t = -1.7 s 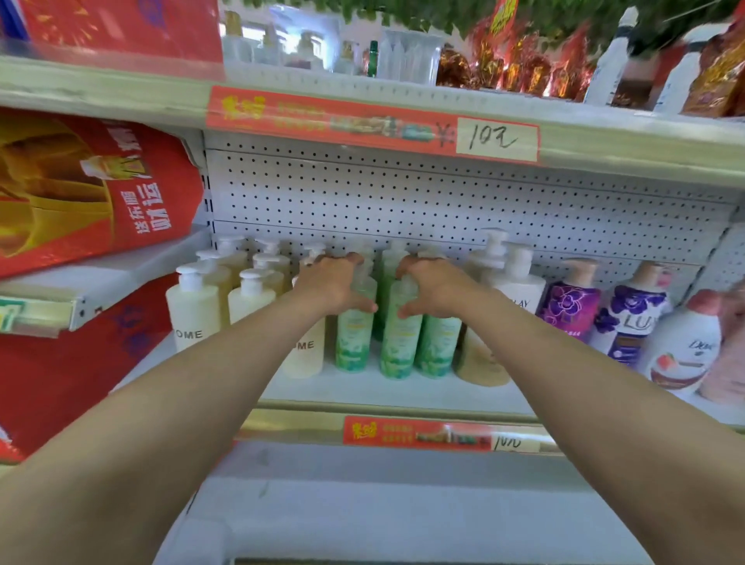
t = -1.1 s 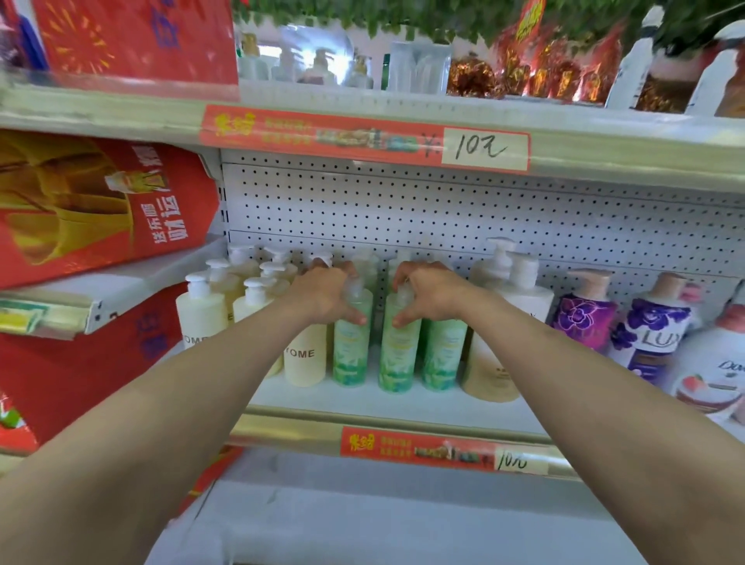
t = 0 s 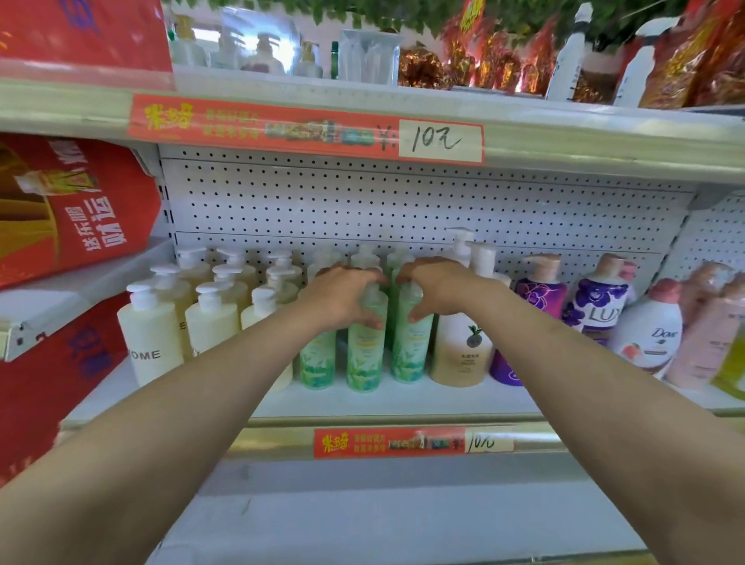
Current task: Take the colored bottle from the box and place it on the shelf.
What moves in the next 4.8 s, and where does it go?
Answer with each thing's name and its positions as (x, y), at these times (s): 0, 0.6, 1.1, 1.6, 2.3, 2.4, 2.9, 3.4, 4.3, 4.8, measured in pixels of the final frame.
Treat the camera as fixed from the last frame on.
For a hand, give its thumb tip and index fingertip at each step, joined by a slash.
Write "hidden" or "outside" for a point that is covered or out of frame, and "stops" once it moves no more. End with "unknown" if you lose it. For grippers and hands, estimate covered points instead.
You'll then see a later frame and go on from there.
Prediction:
white and gold Olay pump bottle: (468, 327) (468, 327) (468, 327) (476, 326) (486, 336) (484, 335) (478, 334) (479, 335) (475, 335) (468, 329)
magenta Lux pump bottle: (530, 318) (530, 318) (530, 318) (530, 318) (530, 318) (530, 318) (530, 318) (530, 318) (538, 338) (544, 340)
left hand: (387, 324)/(388, 279) (383, 324)/(370, 276) (388, 326)/(372, 272) (483, 291)/(462, 260) (481, 301)/(461, 283) (478, 300)/(457, 280) (474, 297)/(459, 274) (508, 282)/(466, 266) (501, 290)/(471, 275) (502, 290)/(453, 259)
right hand: (407, 318)/(398, 277) (401, 323)/(397, 290) (395, 320)/(400, 280) (480, 287)/(494, 258) (485, 295)/(488, 270) (485, 295)/(492, 270) (480, 345)/(483, 321) (536, 288)/(568, 258) (529, 301)/(551, 260) (534, 294)/(547, 250)

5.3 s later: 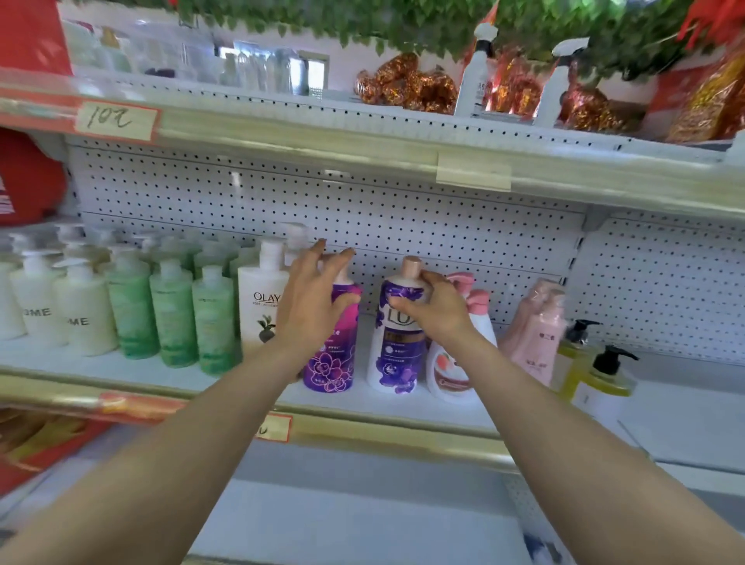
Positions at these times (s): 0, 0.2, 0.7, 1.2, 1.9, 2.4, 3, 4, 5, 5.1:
white Dove bottle with pink pump: (461, 355) (461, 355) (461, 355) (461, 355) (467, 356) (468, 361) (473, 363) (485, 364) stops
pale pink pump bottle: (539, 346) (539, 346) (539, 346) (539, 346) (539, 346) (539, 346) (539, 346) (534, 366) (538, 368) (539, 369)
left hand: (357, 293)/(348, 248) (354, 300)/(348, 246) (353, 300)/(348, 249) (394, 293)/(382, 235) (408, 314)/(393, 279) (411, 312)/(393, 278) (454, 301)/(420, 262) (490, 321)/(482, 296) (487, 320)/(467, 294) (489, 341)/(453, 309)
right hand: (383, 300)/(408, 281) (392, 304)/(415, 279) (392, 311)/(408, 287) (443, 269)/(467, 251) (456, 325)/(465, 314) (458, 332)/(461, 315) (520, 305)/(526, 295) (534, 338)/(542, 318) stops

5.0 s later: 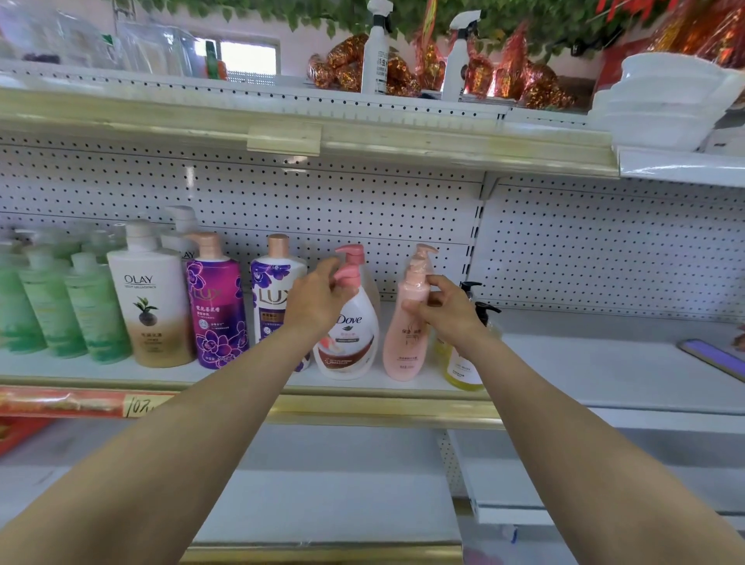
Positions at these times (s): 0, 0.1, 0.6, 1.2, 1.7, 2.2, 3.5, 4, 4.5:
pale pink pump bottle: (406, 327) (407, 328) (406, 329) (410, 327) (411, 327) (425, 327) stops
yellow bottle with black pump: (468, 359) (468, 359) (468, 359) (468, 359) (477, 355) stops
left hand: (356, 286)/(341, 263) (360, 305)/(332, 278) (362, 311)/(339, 292) (404, 277)/(370, 225) (426, 306)/(396, 282) (436, 308)/(420, 292) stops
right hand: (404, 303)/(419, 280) (405, 304)/(418, 279) (403, 304)/(419, 280) (449, 277)/(473, 256) (465, 348)/(499, 322) (469, 346)/(490, 322) (470, 344)/(488, 319) (470, 345)/(485, 320) (470, 345)/(482, 321)

